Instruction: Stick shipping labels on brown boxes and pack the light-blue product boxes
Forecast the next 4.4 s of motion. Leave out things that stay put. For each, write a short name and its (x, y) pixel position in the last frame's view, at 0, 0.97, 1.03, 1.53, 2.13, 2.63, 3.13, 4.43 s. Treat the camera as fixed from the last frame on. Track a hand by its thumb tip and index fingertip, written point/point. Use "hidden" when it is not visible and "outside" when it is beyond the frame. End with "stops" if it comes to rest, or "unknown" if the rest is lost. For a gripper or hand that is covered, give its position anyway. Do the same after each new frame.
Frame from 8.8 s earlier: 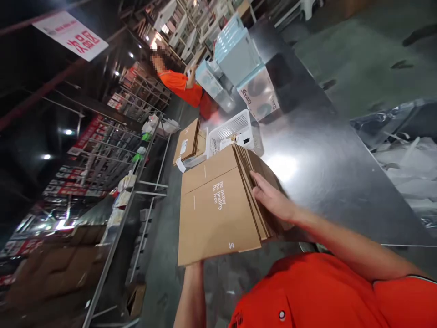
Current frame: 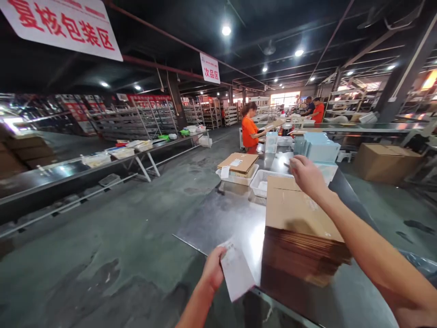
strip of shipping labels: (236, 269) (244, 251) (246, 261) (243, 257) (251, 261) (271, 280) (287, 285) (288, 277)
left hand: (229, 250)/(227, 249) (237, 267)/(244, 267) (231, 262)/(245, 267) (244, 271)/(246, 273) (250, 248)/(254, 241) (276, 268)/(278, 273) (271, 248)/(281, 242) (283, 283)/(296, 300)
right hand: (294, 172)/(290, 170) (243, 215)/(245, 222) (243, 214)/(245, 221) (245, 221)/(248, 222) (263, 239)/(252, 228) (275, 237)/(282, 249) (301, 251)/(289, 233) (297, 211)/(299, 209)

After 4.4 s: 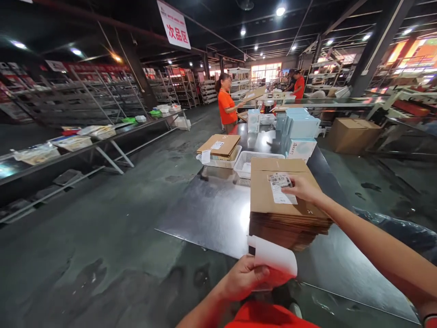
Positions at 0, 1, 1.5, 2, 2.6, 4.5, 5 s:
flattened brown box: (283, 187) (289, 188) (323, 184) (348, 218) (344, 209) stops
strip of shipping labels: (273, 260) (255, 244) (291, 235) (310, 243) (335, 253) (306, 227) (300, 224)
white shipping label: (281, 188) (284, 190) (324, 187) (345, 218) (341, 219) stops
left hand: (268, 270)/(281, 278) (263, 217)/(268, 212) (295, 231)/(299, 223) unknown
right hand: (281, 188)/(283, 186) (299, 176)/(301, 170) (358, 191)/(351, 185) (357, 206)/(356, 206) (325, 228)/(323, 233) (301, 177)/(297, 179) (297, 175)/(290, 177)

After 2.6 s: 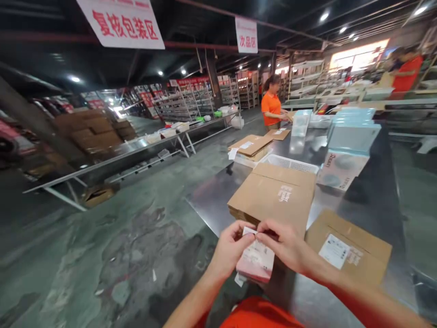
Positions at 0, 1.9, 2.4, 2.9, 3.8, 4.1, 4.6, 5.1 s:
strip of shipping labels: (256, 258) (263, 235) (261, 231) (252, 223) (221, 243) (223, 235) (232, 227) (250, 241)
white label backing paper: hidden hidden hidden (264, 190) (230, 202) (234, 186) (248, 182) (272, 202)
left hand: (255, 233)/(249, 227) (268, 199)/(269, 205) (264, 205)/(266, 207) unknown
right hand: (257, 233)/(260, 239) (280, 186)/(280, 189) (277, 184)/(276, 185) (282, 175)/(276, 179) (228, 208)/(227, 193) (234, 195)/(234, 192) (251, 190)/(255, 179) (278, 189)/(279, 183)

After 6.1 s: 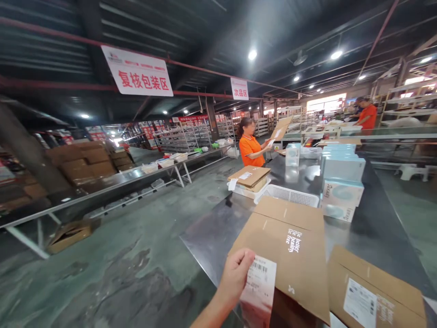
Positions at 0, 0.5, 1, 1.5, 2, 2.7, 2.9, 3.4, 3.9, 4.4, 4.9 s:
strip of shipping labels: (258, 290) (263, 294) (257, 288) (259, 285) (233, 305) (229, 299) (231, 283) (230, 303) (242, 296) (256, 279) (257, 273)
white shipping label: (259, 278) (266, 277) (262, 272) (263, 267) hidden hidden hidden hidden hidden (260, 255) (261, 249)
left hand: (255, 250)/(253, 266) (263, 243)/(261, 259) (260, 241)/(258, 256) (263, 289)/(262, 298) (248, 274)/(243, 277) (244, 275)/(238, 263) (246, 276)/(233, 275) (244, 266)/(244, 287) (241, 283)/(244, 264) (253, 266)/(254, 276) (251, 277)/(250, 289)

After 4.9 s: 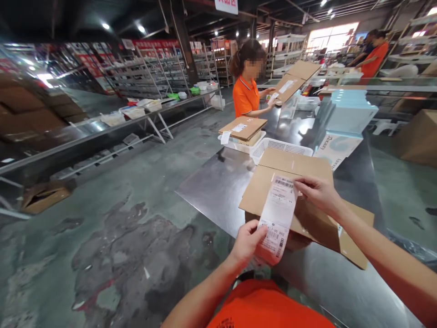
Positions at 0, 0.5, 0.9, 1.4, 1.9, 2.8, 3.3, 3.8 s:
strip of shipping labels: (276, 223) (339, 265) (378, 302) (327, 288) (255, 261) (243, 198) (247, 206) (235, 225)
white shipping label: (280, 202) (349, 245) (390, 280) (355, 223) hidden hidden hidden hidden
white label sheet: hidden hidden hidden hidden hidden (248, 190) (249, 193) (377, 175)
left hand: (271, 227)/(266, 235) (315, 262)/(310, 268) (376, 296)/(357, 298) (327, 266)/(320, 277) (251, 248)/(241, 261) (235, 208)/(244, 213) (253, 215)/(254, 223) (238, 216)/(268, 214)
right hand: (293, 184)/(290, 186) (384, 233)/(371, 221) (418, 272)/(397, 257) (367, 223)/(366, 227) unknown

